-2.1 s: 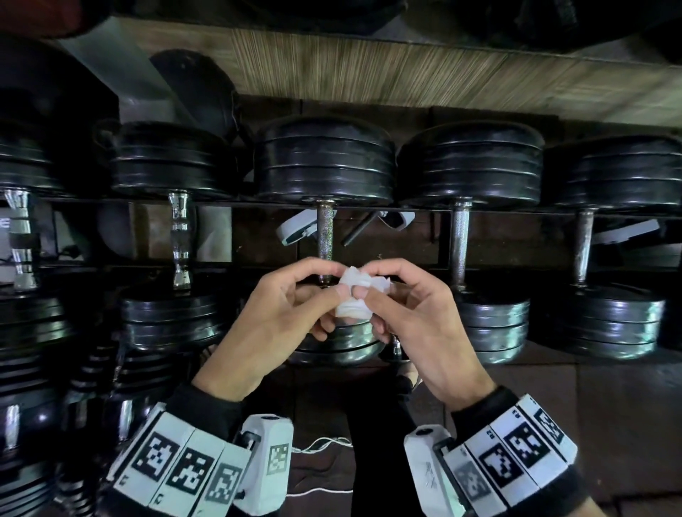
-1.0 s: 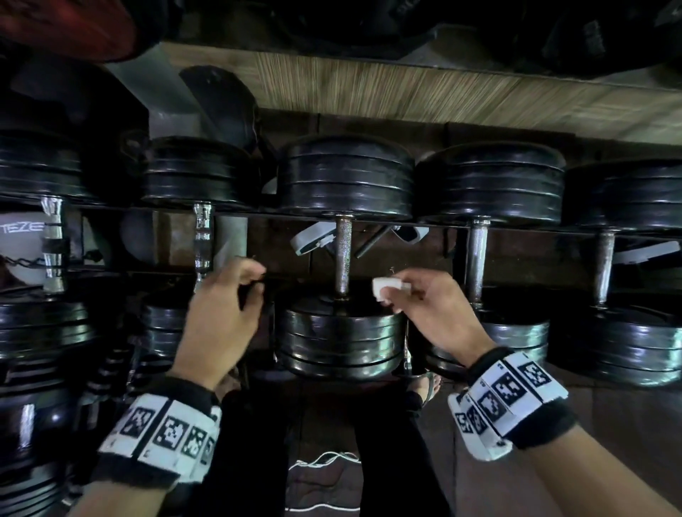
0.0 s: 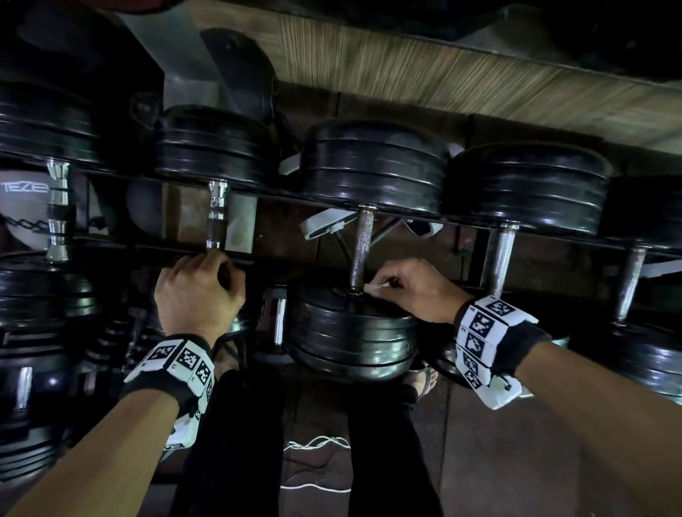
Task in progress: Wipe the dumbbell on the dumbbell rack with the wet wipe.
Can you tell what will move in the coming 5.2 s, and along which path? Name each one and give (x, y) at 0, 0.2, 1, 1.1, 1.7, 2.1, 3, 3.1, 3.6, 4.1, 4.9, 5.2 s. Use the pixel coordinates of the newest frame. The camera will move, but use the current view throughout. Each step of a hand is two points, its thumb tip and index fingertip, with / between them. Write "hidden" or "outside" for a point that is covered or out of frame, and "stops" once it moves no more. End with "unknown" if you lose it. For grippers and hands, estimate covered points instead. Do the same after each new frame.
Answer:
white wet wipe: (375, 287) (349, 287) (361, 283) (363, 284) (356, 287) (351, 290) (378, 221) (380, 226) (379, 229) (378, 242) (380, 268) (377, 277)
left hand: (228, 270)/(225, 274) (227, 269)/(223, 275) (358, 285)/(356, 277) (360, 284)/(358, 280) (343, 282)/(344, 286) (348, 286)/(354, 282) (317, 270)/(325, 267) stops
right hand: (368, 292)/(368, 293) (345, 290)/(347, 291) (358, 290)/(355, 286) (360, 292)/(362, 280) (389, 283)/(379, 278) (377, 286)/(368, 272) (377, 230)/(366, 231) (380, 238)/(369, 238) (377, 236)/(365, 238) (376, 248)/(367, 249) (385, 278)/(371, 283) (383, 282)/(371, 288)

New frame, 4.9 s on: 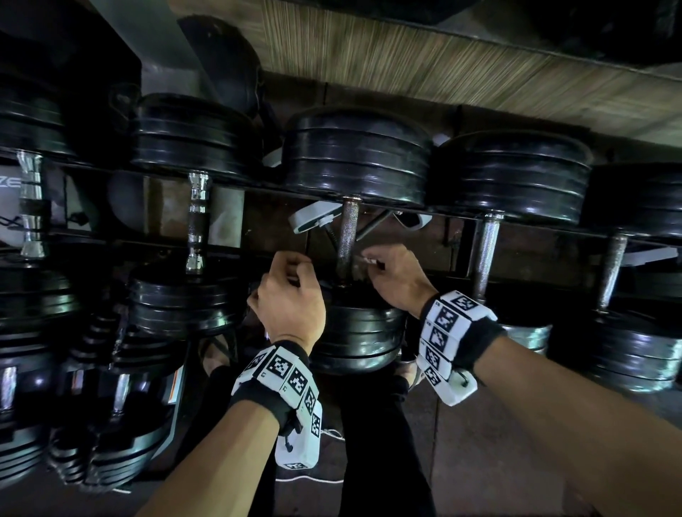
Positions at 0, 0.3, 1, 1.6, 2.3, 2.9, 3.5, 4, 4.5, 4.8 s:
white wet wipe: (365, 260) (363, 269) (362, 230) (343, 246) (340, 269) (332, 270) (332, 213) (337, 211) (335, 218) (327, 274)
left hand: (300, 265)/(311, 264) (300, 265)/(311, 264) (299, 265)/(310, 263) (299, 264)/(310, 264) (300, 265)/(310, 263) (338, 266)/(330, 246) (333, 219)/(339, 207) (345, 217)/(351, 212) (335, 226)/(341, 220) (327, 262)/(333, 260)
right hand: (371, 270)/(357, 275) (369, 274)/(357, 280) (360, 235)/(355, 238) (364, 262)/(338, 250) (344, 266)/(332, 261) (342, 275)/(333, 268) (510, 289)/(497, 288) (513, 289)/(501, 291) stops

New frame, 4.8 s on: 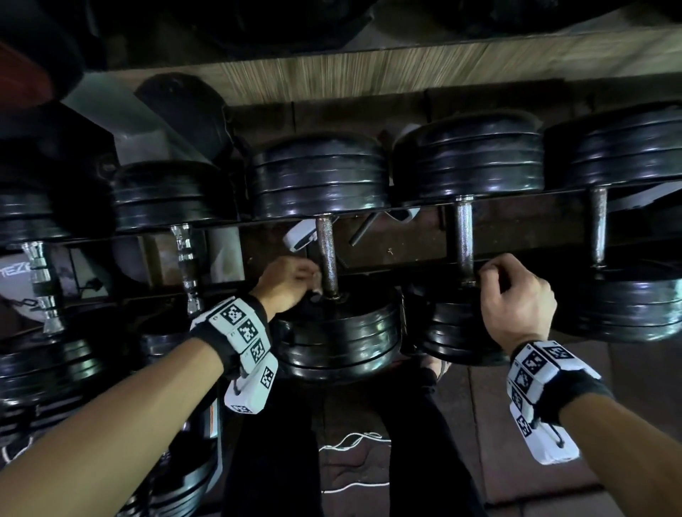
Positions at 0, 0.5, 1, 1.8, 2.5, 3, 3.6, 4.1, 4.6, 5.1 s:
white wet wipe: (317, 289) (316, 291) (310, 234) (315, 281) (309, 232) (317, 290) (446, 290) (504, 262) (476, 267) (478, 266)
left hand: (314, 278)/(319, 275) (313, 293)/(319, 290) (311, 234)/(318, 230) (315, 278)/(322, 273) (311, 232)/(315, 219) (314, 293)/(323, 287) (439, 291)/(444, 281) (392, 287)/(377, 293) (392, 283)/(377, 301) (385, 287)/(375, 298)
right hand: (493, 268)/(485, 273) (492, 269)/(485, 274) (491, 269)/(483, 275) (490, 269)/(482, 274) (491, 268)/(483, 274) (494, 269)/(484, 274) (473, 281)/(462, 259) (503, 266)/(498, 262) (476, 271)/(473, 253) (472, 271)/(474, 271)

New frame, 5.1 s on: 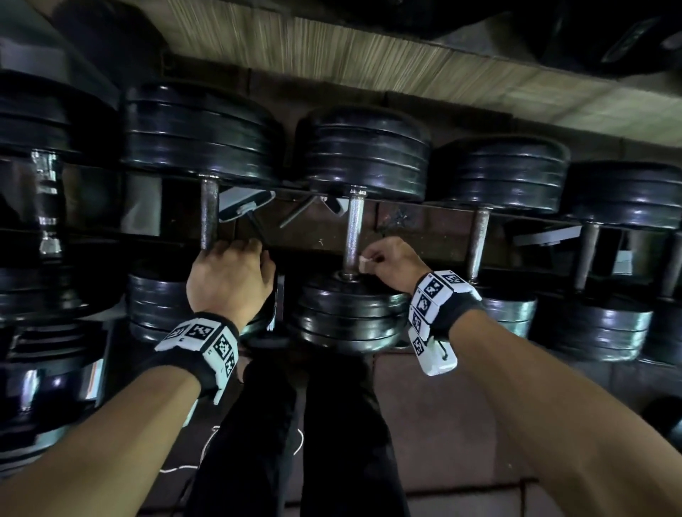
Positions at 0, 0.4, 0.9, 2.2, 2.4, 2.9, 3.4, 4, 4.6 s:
white wet wipe: (367, 262) (342, 271) (364, 257) (343, 265) (339, 267) (376, 241) (367, 202) (354, 207) (333, 219)
left hand: (260, 263)/(247, 272) (259, 260)/(247, 270) (259, 260)/(247, 274) (336, 262)/(337, 269) (342, 266)/(344, 263) (342, 245)/(336, 252) (325, 254)/(334, 253) (325, 253)/(334, 253) (330, 217)/(321, 215)
right hand: (359, 266)/(362, 267) (341, 272)/(343, 272) (360, 265)/(362, 267) (388, 271)/(370, 274) (388, 269)/(371, 267) (373, 243)/(374, 254) (360, 202)/(352, 215) (365, 212)/(355, 218) (374, 238)/(367, 240)

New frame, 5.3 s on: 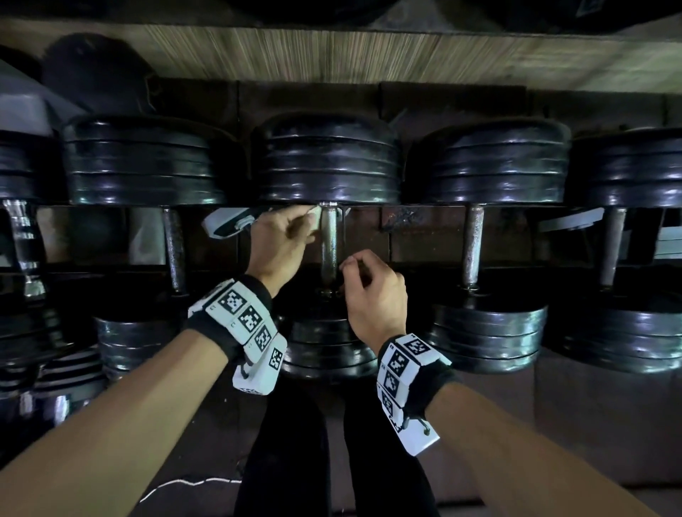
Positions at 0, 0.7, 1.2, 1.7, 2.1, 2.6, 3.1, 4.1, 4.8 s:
white wet wipe: (313, 216) (331, 259) (343, 214) (342, 215) (343, 218) (347, 257) (346, 259) (349, 277) (342, 222)
left hand: (311, 216)/(312, 206) (325, 256)/(321, 248) (199, 275)/(190, 275) (196, 280)/(192, 281) (194, 282)/(193, 281) (194, 283)/(192, 281) (195, 283)/(194, 281) (193, 285)/(194, 287) (195, 286)/(194, 287)
right hand: (351, 258)/(344, 271) (334, 255)/(330, 252) (340, 220)/(334, 231) (338, 222)/(332, 232) (341, 227)/(334, 233) (350, 260)/(340, 263) (345, 258)/(340, 268) (351, 271)/(350, 286) (345, 227)/(336, 240)

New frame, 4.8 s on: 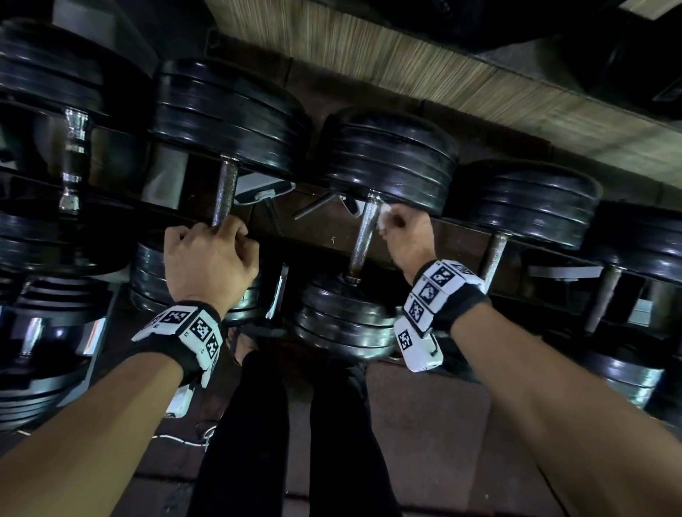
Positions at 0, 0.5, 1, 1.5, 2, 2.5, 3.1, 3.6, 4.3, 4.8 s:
white wet wipe: (384, 216) (381, 216) (381, 219) (367, 211) (369, 207) (369, 273) (356, 211) (359, 212) (343, 265) (341, 267)
left hand: (241, 238)/(237, 240) (241, 239)/(238, 242) (241, 240)/(238, 243) (241, 239)/(236, 245) (242, 241)/(236, 247) (362, 276)/(362, 263) (353, 215)/(353, 212) (365, 209)/(369, 213) (342, 259)/(346, 270) (339, 263)/(344, 271)
right hand: (383, 222)/(374, 231) (382, 232)/(372, 237) (382, 227)/(376, 223) (368, 220)/(366, 211) (373, 212)/(370, 210) (375, 274)/(372, 264) (520, 301)/(500, 298) (523, 305)/(499, 306) stops

